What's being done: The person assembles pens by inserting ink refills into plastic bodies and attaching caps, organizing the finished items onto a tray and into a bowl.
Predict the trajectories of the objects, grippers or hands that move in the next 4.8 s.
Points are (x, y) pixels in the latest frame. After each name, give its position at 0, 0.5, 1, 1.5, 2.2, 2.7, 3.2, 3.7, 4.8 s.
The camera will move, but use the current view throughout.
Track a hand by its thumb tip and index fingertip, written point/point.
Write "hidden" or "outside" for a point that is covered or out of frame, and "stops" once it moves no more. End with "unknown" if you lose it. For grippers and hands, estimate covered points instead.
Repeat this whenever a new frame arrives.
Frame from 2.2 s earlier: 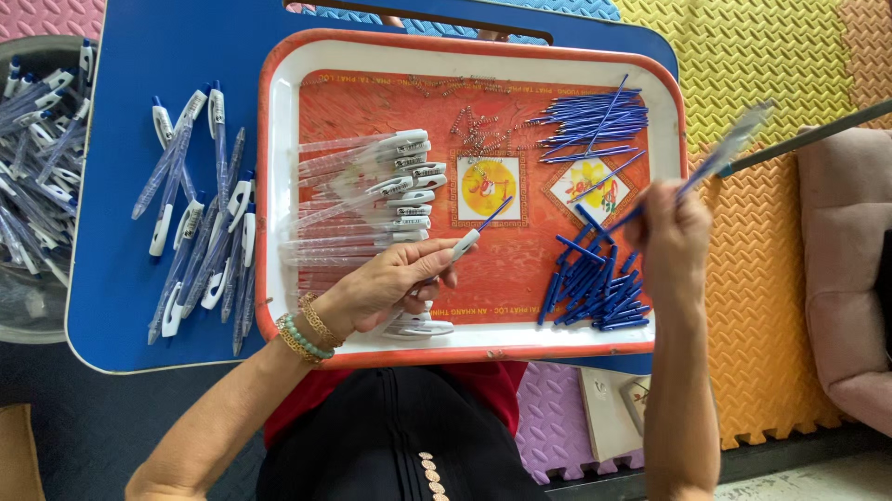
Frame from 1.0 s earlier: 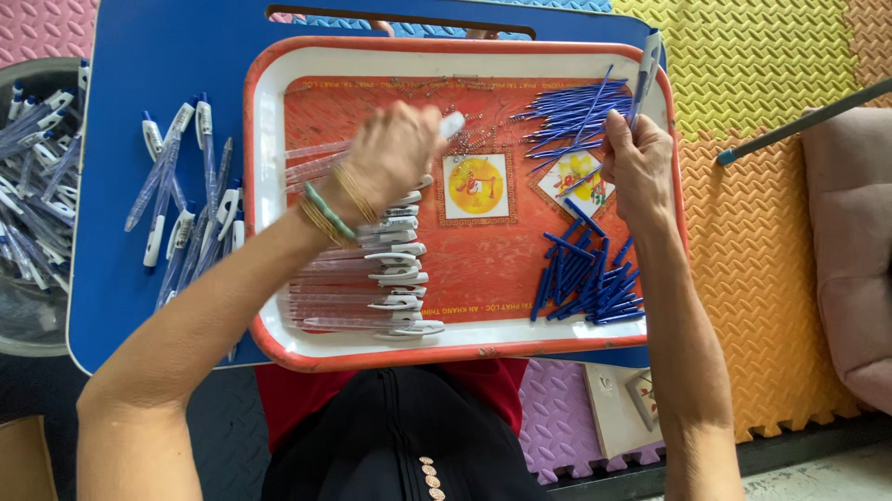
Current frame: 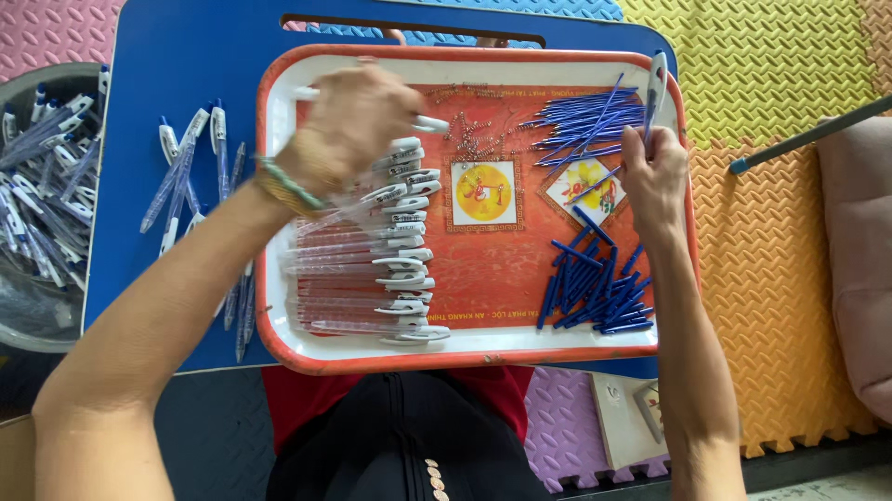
clear pen with white clip and blue button: (652, 106) (586, 91) (570, 170) (569, 199) (537, 242) (538, 277) (561, 175) (673, 140) (590, 169)
clear pen with white clip: (222, 156) (224, 150) (226, 145) (239, 127) (408, 244) (413, 251) (427, 265) (418, 282) (432, 161)
blue plastic pen plunger: hidden hidden hidden hidden (440, 170) (446, 176) (484, 209) (591, 188) hidden
left hand: (407, 103)/(394, 130) (269, 118)/(269, 99) (244, 164)/(226, 139) (261, 162)/(264, 128) (417, 247)/(439, 212) (428, 253)/(442, 211) (437, 265)/(460, 236) (429, 277)/(454, 248) (432, 169)/(451, 176)
right hand: (629, 130)/(628, 149) (538, 143)/(534, 141) (564, 167)/(549, 149) (529, 195)/(536, 189) (461, 232)/(471, 229) (447, 241)/(451, 245) (499, 207)/(479, 198) (642, 155)/(619, 172) (539, 188)/(528, 188)

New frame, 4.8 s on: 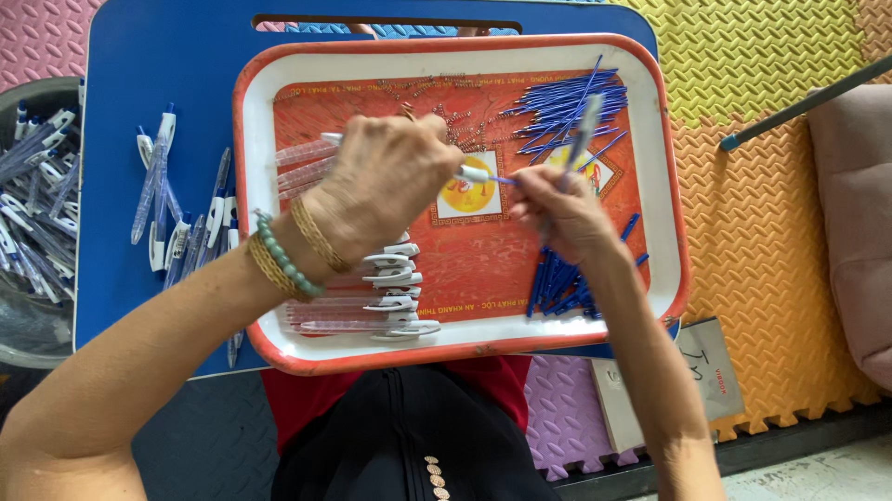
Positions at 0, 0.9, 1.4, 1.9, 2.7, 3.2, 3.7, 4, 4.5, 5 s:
clear pen with white clip and blue button: (574, 156) (591, 160) (576, 281) (547, 194) (630, 163) (542, 305) (500, 304) (499, 305) (445, 412) (503, 248)
clear pen with white clip: (407, 157) (326, 125) (281, 132) stops
clear pen with white clip: (153, 175) (153, 175) (153, 175) (160, 167) (134, 169) (325, 285) (382, 315) (384, 312) (400, 300) (412, 337)
blue plastic pen plunger: hidden hidden hidden hidden hidden (307, 204) (391, 236) (409, 244) (421, 236) (457, 281)
left hand: (413, 165)/(432, 172) (343, 119)/(346, 114) (231, 172)/(238, 143) (178, 182)/(150, 165) (138, 181)/(130, 177) (331, 299)/(356, 274) (384, 322)/(397, 273) (389, 315)/(402, 276) (407, 311)/(406, 273) (420, 338)/(432, 299)
right hand: (525, 178)/(514, 178) (596, 162)/(585, 142) (574, 272)/(546, 263) (539, 200)/(550, 188) (619, 172)/(627, 190) (454, 310)/(468, 301) (413, 299)/(431, 292) (407, 300)/(423, 297) (394, 330)/(392, 339) (455, 264)/(444, 274)

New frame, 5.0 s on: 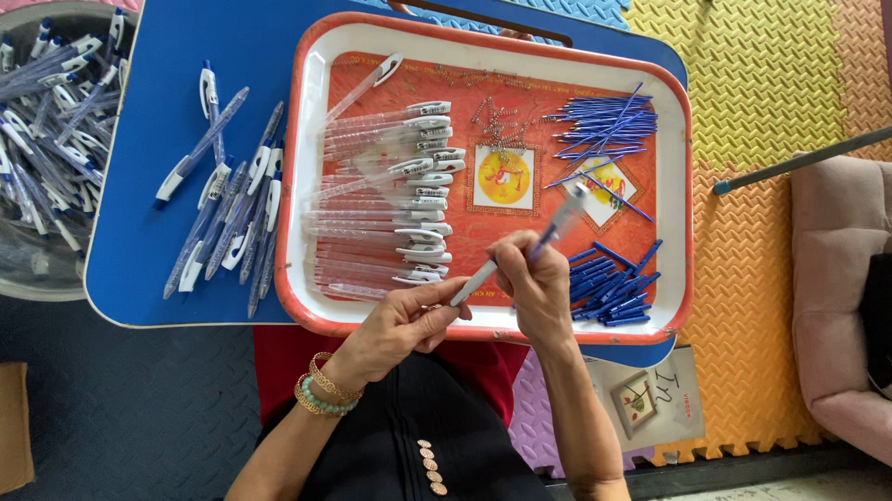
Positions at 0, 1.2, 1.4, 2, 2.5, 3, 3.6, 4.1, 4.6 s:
clear pen with white clip and blue button: (551, 234) (537, 251) (590, 237) (587, 201) (538, 204) (590, 143) (584, 144) (596, 149) (525, 203)
clear pen with white clip: (449, 306) (423, 250) (419, 240) (422, 236) (408, 220) hidden hidden hidden hidden
clear pen with white clip: (202, 146) (202, 146) (202, 146) (202, 146) (202, 146) (202, 146) (217, 143) (203, 164) (438, 279)
left hand: (455, 309)/(469, 274) (482, 281)/(476, 263) (413, 241)/(434, 243) (426, 241)/(443, 228) (408, 222)/(425, 222) (305, 169)/(308, 139) (228, 146)/(221, 133) (255, 177)/(239, 154) (439, 288)/(446, 277)
right hand: (502, 242)/(488, 252) (502, 255)/(481, 253) (547, 244)/(535, 249) (570, 209)/(556, 199) (513, 216)/(517, 236) (577, 163)/(583, 153) (570, 154)/(590, 151) (590, 158)/(606, 158) (507, 202)/(472, 198)

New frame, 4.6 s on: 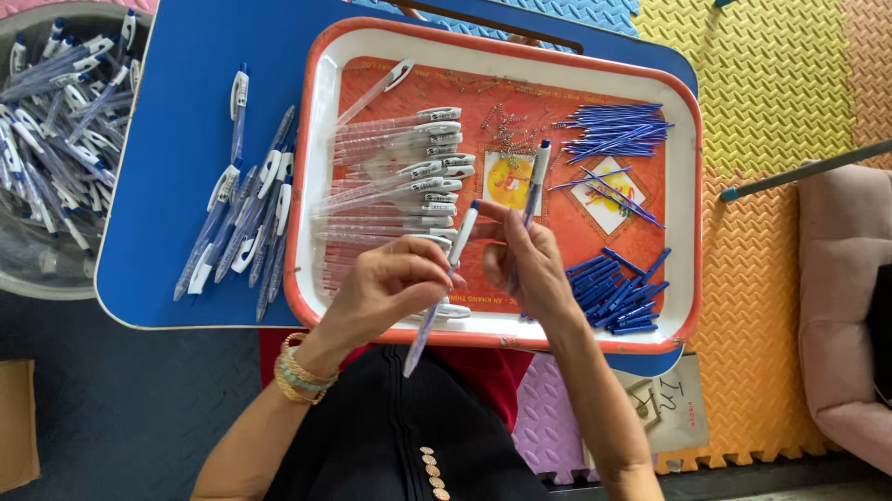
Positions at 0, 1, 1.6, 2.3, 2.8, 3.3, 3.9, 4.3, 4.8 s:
clear pen with white clip and blue button: (530, 212) (543, 283) (492, 371) (558, 200) (593, 245) (532, 242) (621, 241) (636, 230) (704, 201)
clear pen with white clip: (442, 288) (436, 288) (438, 285) (449, 326) (436, 327) (455, 238) (405, 227) (469, 230) (421, 134)
thin blue ink refill: hidden hidden hidden hidden hidden hidden (526, 244) (545, 242) hidden
blue plastic pen plunger: (475, 205) (452, 221) (459, 218) (506, 260) hidden hidden hidden hidden hidden
left hand: (443, 297)/(450, 285) (450, 290)/(456, 256) (457, 284)/(458, 252) (466, 328)/(478, 297) (457, 330)/(465, 300) (492, 251)/(489, 257) (406, 236)/(425, 230) (489, 240)/(488, 235) (449, 123)/(467, 110)
right hand: (512, 211)/(476, 205) (457, 273)/(474, 269) (444, 291)/(442, 300) (519, 220)/(524, 237) (565, 255)/(589, 251) (500, 251)/(479, 251) (569, 247)/(561, 243) (584, 237)/(579, 244) (677, 201)/(680, 210)

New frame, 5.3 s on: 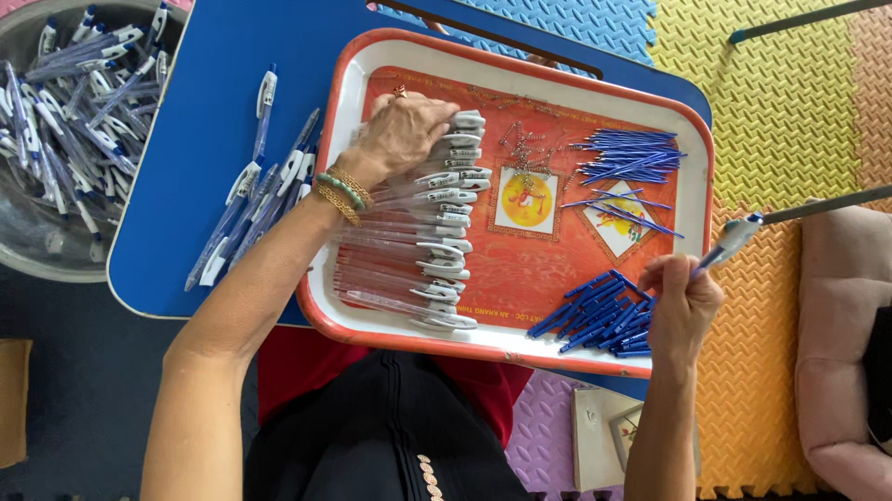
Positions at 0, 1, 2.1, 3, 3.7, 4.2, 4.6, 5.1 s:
clear pen with white clip and blue button: (711, 257) (625, 306) (576, 367) (573, 279) (694, 303) (601, 285) (703, 196) (561, 224)
clear pen with white clip: (263, 114) (401, 201) (465, 343) (462, 381) (461, 394) (468, 384) (453, 361) (471, 233)
thin blue ink refill: hidden hidden hidden hidden (543, 317) (549, 308) (617, 211) hidden
blue plastic pen plunger: hidden (417, 123) (492, 279) (520, 321) (646, 312) hidden hidden hidden
left hand: (450, 128)/(462, 114) (407, 211)/(423, 181) (477, 350)/(484, 305) (479, 387)/(497, 341) (482, 399)/(508, 347) (490, 387)/(515, 335) (476, 357)/(495, 314) (507, 247)/(507, 248)
right hand: (677, 252)/(647, 273) (548, 290)/(569, 290) (487, 334)/(505, 334) (535, 290)/(523, 310) (671, 301)/(660, 308) (557, 291)/(548, 300) (670, 194)/(648, 202) (539, 222)/(509, 226)

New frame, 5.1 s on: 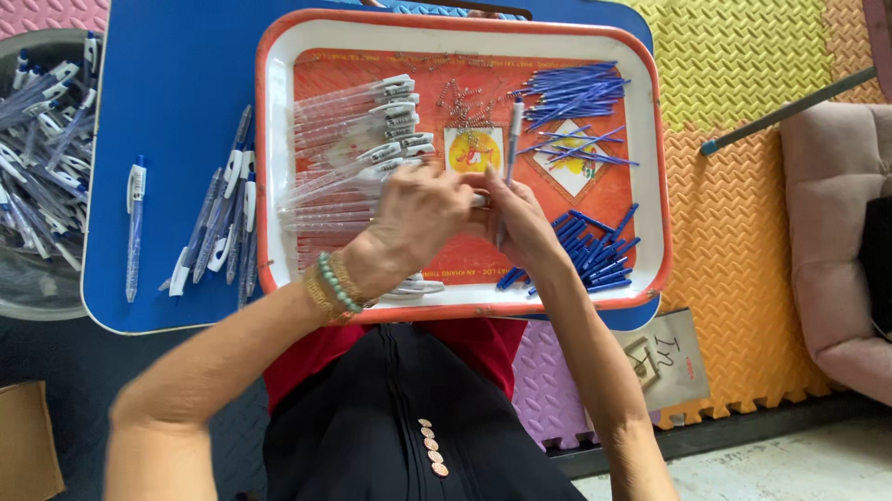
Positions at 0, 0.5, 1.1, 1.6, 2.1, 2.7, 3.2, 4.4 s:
clear pen with white clip and blue button: (509, 164) (517, 148) (563, 133) (577, 199) (442, 220) (522, 190) (517, 242) (505, 182)
clear pen with white clip: (425, 192) (374, 128) hidden hidden hidden hidden hidden hidden
clear pen with white clip: (195, 234) (195, 234) (184, 224) (174, 216) (361, 264) (407, 269) (409, 264) (422, 282)
blue plastic pen plunger: hidden hidden hidden hidden hidden (435, 205) (431, 197) (462, 217)
left hand: (461, 198)/(460, 199) (420, 139)/(422, 146) (233, 193)/(226, 164) (185, 219)/(172, 196) (378, 267)/(377, 262) (420, 270)/(432, 236) (423, 265)/(433, 227) (439, 282)/(451, 246)
right hand: (486, 166)/(460, 178) (485, 164)/(472, 159) (531, 142)/(507, 153) (558, 183)/(513, 207) (429, 212)/(396, 236) (465, 202)/(445, 208) (429, 244)/(443, 238) (459, 206)/(450, 218)

